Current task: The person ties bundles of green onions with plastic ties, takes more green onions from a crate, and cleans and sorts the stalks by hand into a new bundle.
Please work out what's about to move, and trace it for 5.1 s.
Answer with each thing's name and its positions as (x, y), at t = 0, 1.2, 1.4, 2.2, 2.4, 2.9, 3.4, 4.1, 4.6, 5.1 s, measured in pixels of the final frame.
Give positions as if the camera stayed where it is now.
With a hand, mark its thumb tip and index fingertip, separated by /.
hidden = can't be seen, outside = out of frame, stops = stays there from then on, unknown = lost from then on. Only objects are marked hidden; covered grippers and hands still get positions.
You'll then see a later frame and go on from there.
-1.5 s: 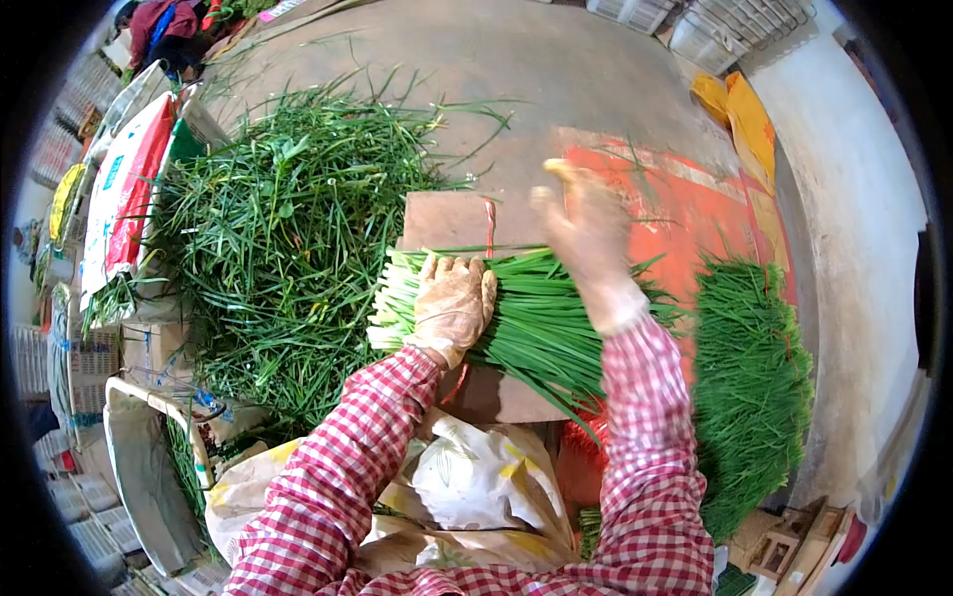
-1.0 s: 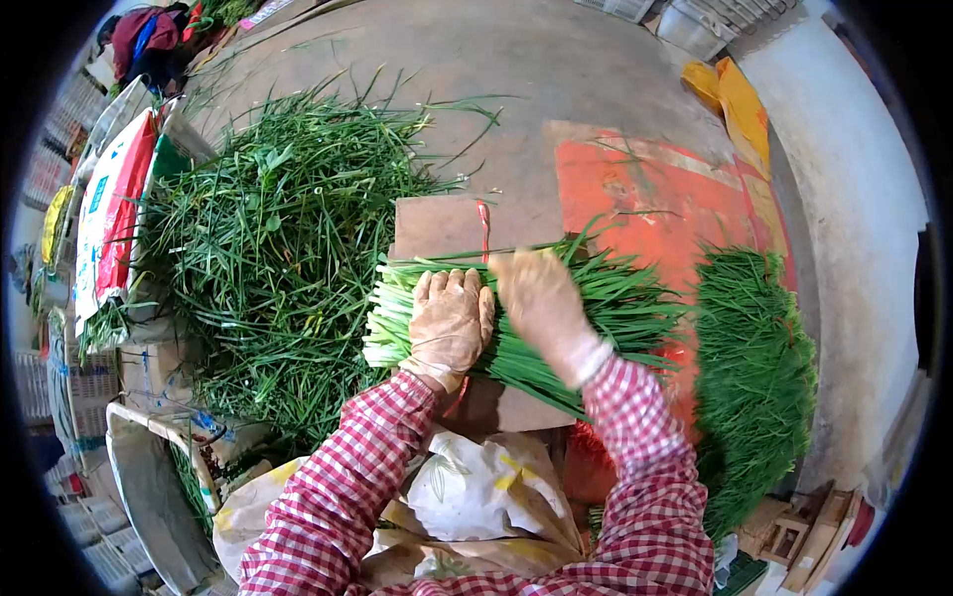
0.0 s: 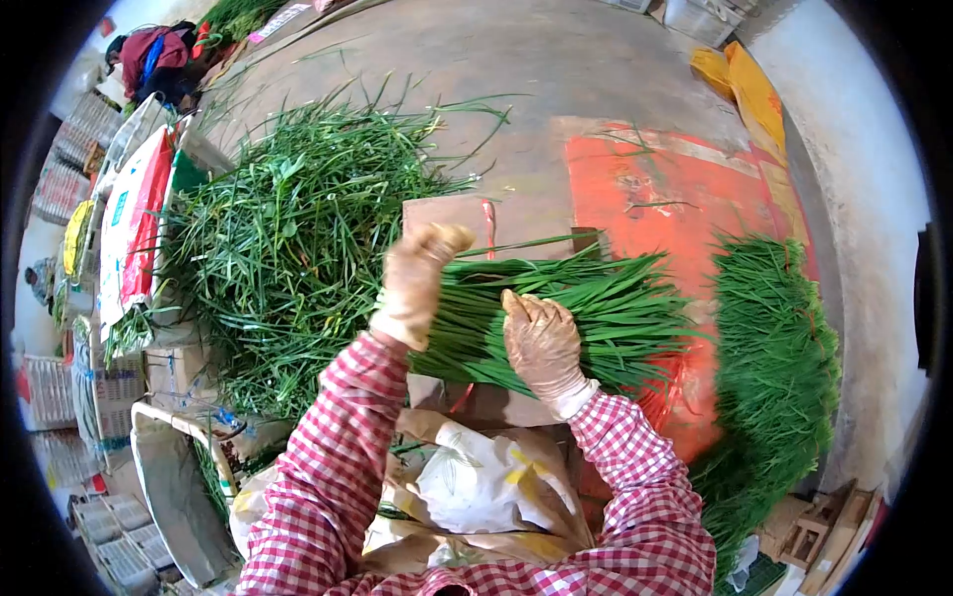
small handful of green onions: hidden hidden hidden (267, 354) (266, 349) (277, 350) (312, 372) (339, 374) (485, 230) hidden
left hand: (457, 231)/(462, 235) (322, 310)/(329, 284) (354, 312)/(347, 284) (247, 392)/(270, 394) (186, 379)/(251, 392) (223, 396)/(212, 347) (216, 369)/(241, 357) (264, 379)/(315, 395) (130, 375)/(145, 369) (228, 319)/(240, 310)
right hand: (508, 321)/(514, 293) (510, 320)/(509, 293) (510, 319)/(508, 292) (290, 382)/(197, 340) (344, 322)/(277, 296) (351, 320)/(301, 303) (377, 375)/(363, 348) (410, 377)/(391, 364) (577, 273)/(549, 224) (527, 346)/(524, 290)

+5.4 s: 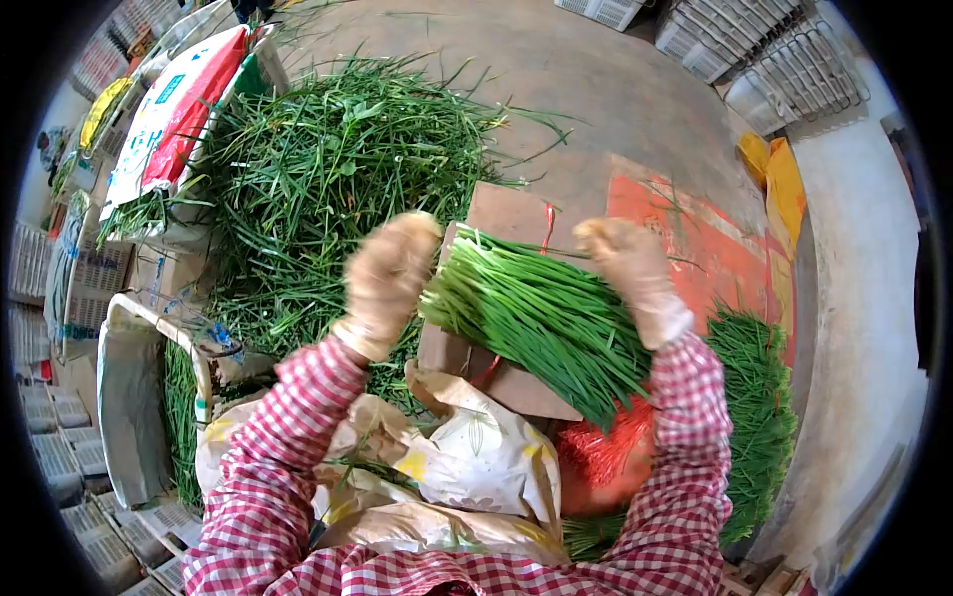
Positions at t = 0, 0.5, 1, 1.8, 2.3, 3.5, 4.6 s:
large bundle of green onions: (536, 313) (542, 308) (527, 289) (541, 311) stops
red plastic tie: (548, 231) (548, 231) (548, 231) (548, 231) (517, 219) (534, 209) (509, 233)
left hand: (428, 242)/(435, 226) (539, 326)/(548, 303) (532, 332)/(541, 309) (534, 264)/(541, 237) (479, 379)/(490, 363) (479, 376)/(498, 363) (502, 381)/(508, 355)
right hand: (588, 233)/(588, 227) (504, 259)/(505, 251) (499, 194)/(495, 179) (537, 217)/(551, 219) (514, 227)/(521, 220) (527, 217)/(521, 225) (507, 244)/(511, 246)

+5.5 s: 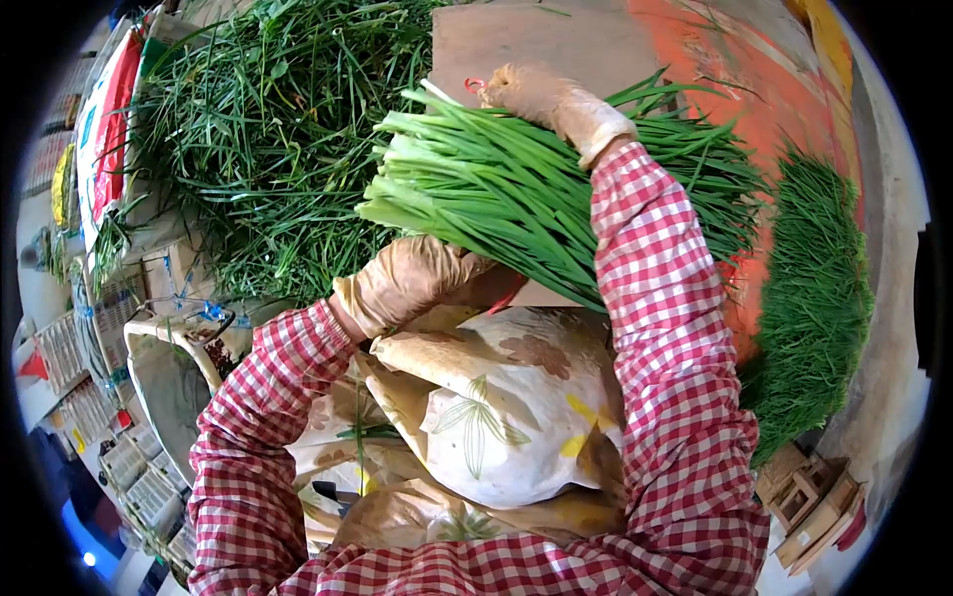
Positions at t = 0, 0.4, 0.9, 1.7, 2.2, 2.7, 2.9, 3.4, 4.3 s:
large bundle of green onions: (536, 191) (536, 191) (536, 191) (562, 190) (575, 191) (575, 190) (575, 191) (571, 203) (564, 201)
red plastic tie: (475, 85) (479, 85) (497, 61) (494, 121) (505, 133) (509, 145) (511, 149) (512, 167) (516, 169)
left hand: (460, 266)/(505, 235) (493, 289)/(507, 259) (494, 335)/(507, 333) (503, 162)/(519, 171) (511, 136)/(525, 148) (516, 145)/(526, 158) (512, 145)/(518, 153) (494, 168)/(464, 122) (502, 176)/(474, 124)
right hand: (475, 96)/(487, 100) (486, 95)/(499, 100) (498, 74)/(498, 96) (494, 131)/(497, 134) (509, 128)/(502, 130) (523, 142)/(497, 127) (525, 141)/(497, 131) (543, 157)/(506, 143) (534, 156)/(513, 143)

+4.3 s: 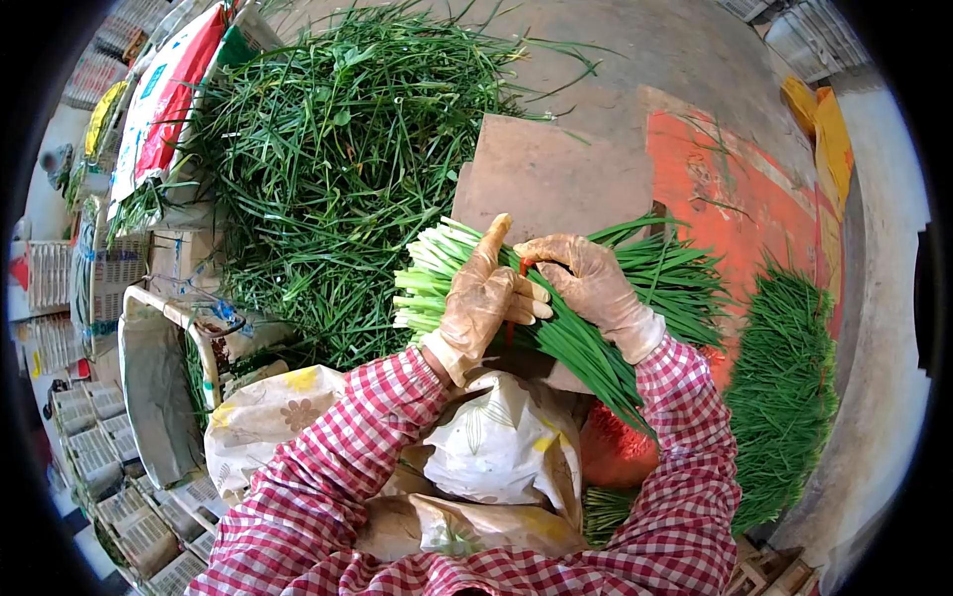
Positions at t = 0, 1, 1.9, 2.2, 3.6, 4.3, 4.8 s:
large bundle of green onions: (558, 305) (561, 293) (555, 287) (546, 285) (568, 296) (568, 308) (569, 266)
red plastic tie: (523, 268) (520, 215) (522, 287) (527, 288) (519, 310) (541, 253) (536, 265)
left hand: (515, 276)/(500, 226) (515, 284)/(509, 241) (527, 303)/(528, 297) (524, 304)/(528, 301) (532, 244)/(535, 257) (542, 256)/(540, 258) (493, 299)/(497, 197)
right hand: (542, 264)/(528, 251) (528, 272)/(531, 263) (525, 194)/(544, 190) (511, 218)/(526, 216) (527, 235)/(516, 238) (518, 251)/(511, 262) (550, 217)/(553, 209)

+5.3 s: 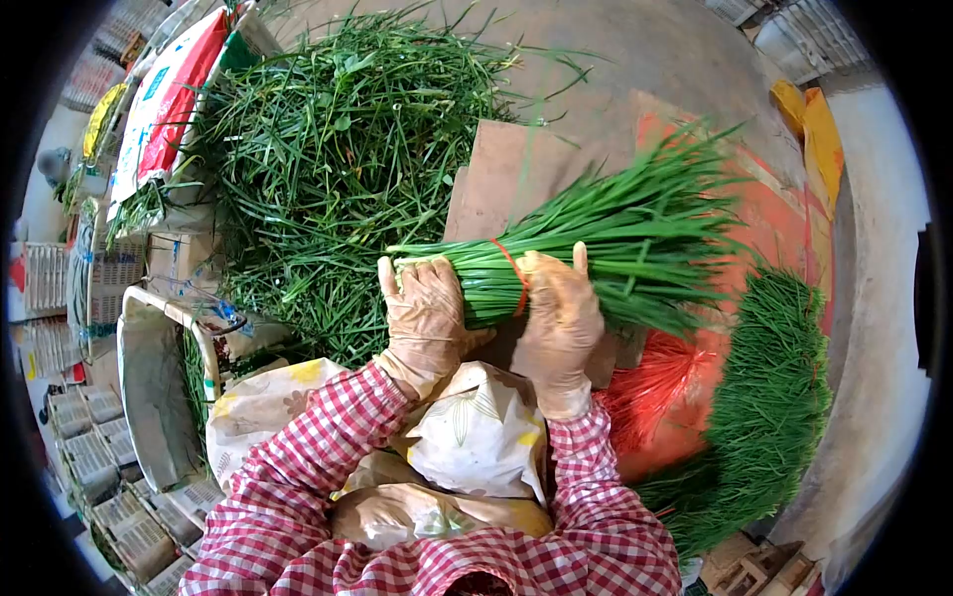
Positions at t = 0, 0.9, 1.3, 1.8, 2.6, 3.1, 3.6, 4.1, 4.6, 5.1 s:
large bundle of green onions: (563, 256) (566, 232) (550, 196) (631, 216) (688, 244) (597, 255) (576, 251) (524, 255) (576, 256) (574, 244)
red plastic tie: (515, 271) (470, 197) (484, 236) (470, 272) (468, 210) (514, 286) (451, 210) (479, 291) (507, 278) (525, 270)
left hand: (491, 329)/(437, 260) (491, 218)/(475, 224) (471, 182)/(461, 198) (481, 183)/(523, 183) (477, 177)/(530, 179) (494, 213)/(511, 214) (480, 201)/(499, 184) (335, 173)/(387, 158) (503, 298)/(497, 196) (516, 290)/(497, 216)
right hand: (538, 274)/(533, 263) (512, 226)/(521, 190) (447, 300)/(448, 313) (476, 313)/(475, 287) (524, 267)/(538, 231) (463, 347)/(460, 314) (481, 223)/(482, 202) (515, 209)/(491, 220) (544, 238)/(526, 242) (515, 337)/(517, 332)

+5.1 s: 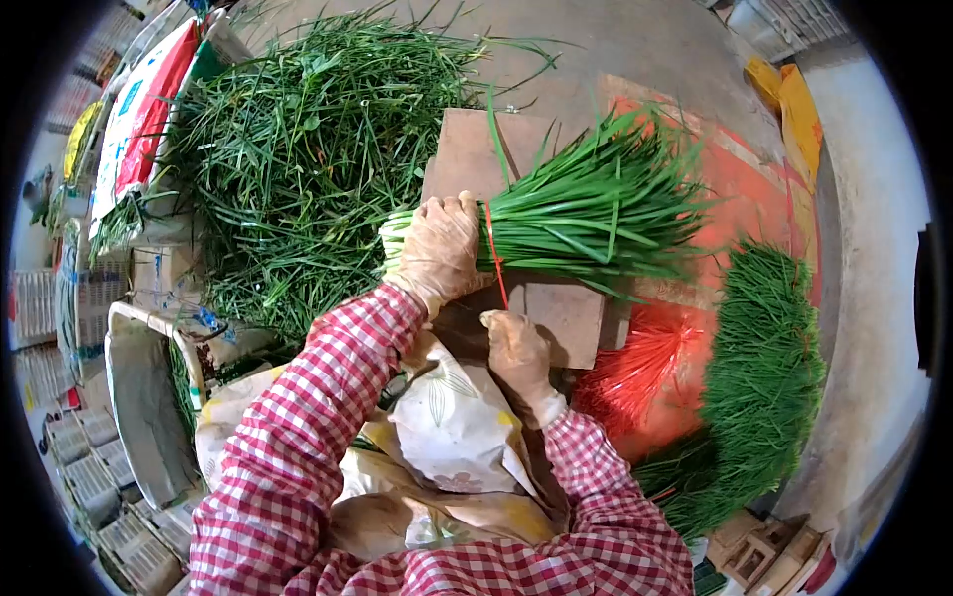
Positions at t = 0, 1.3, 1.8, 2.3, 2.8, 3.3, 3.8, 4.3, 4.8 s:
large bundle of green onions: (543, 223) (633, 277) (792, 489) (639, 518) (657, 532) (657, 532) (657, 532) hidden hidden
red plastic tie: (493, 250) hidden hidden (619, 552) (627, 565) (627, 565) (627, 565) hidden hidden
red plastic tie: hidden hidden hidden hidden hidden hidden hidden (661, 240) (470, 179)
left hand: (489, 275)/(464, 202) (459, 245)/(470, 243) (706, 506)/(739, 443) (633, 408)/(623, 349) (617, 429)/(615, 382) (200, 319)/(202, 312) (223, 327)/(225, 326) (206, 422)/(202, 404) (227, 548)/(223, 540)
right hand: (491, 321)/(492, 316) (501, 311)/(506, 322) (788, 503)/(785, 460) (605, 529)/(615, 533) (642, 440)/(636, 439) (665, 361)/(670, 357) (608, 397)/(604, 396) (674, 264)/(672, 252) (527, 231)/(501, 216)

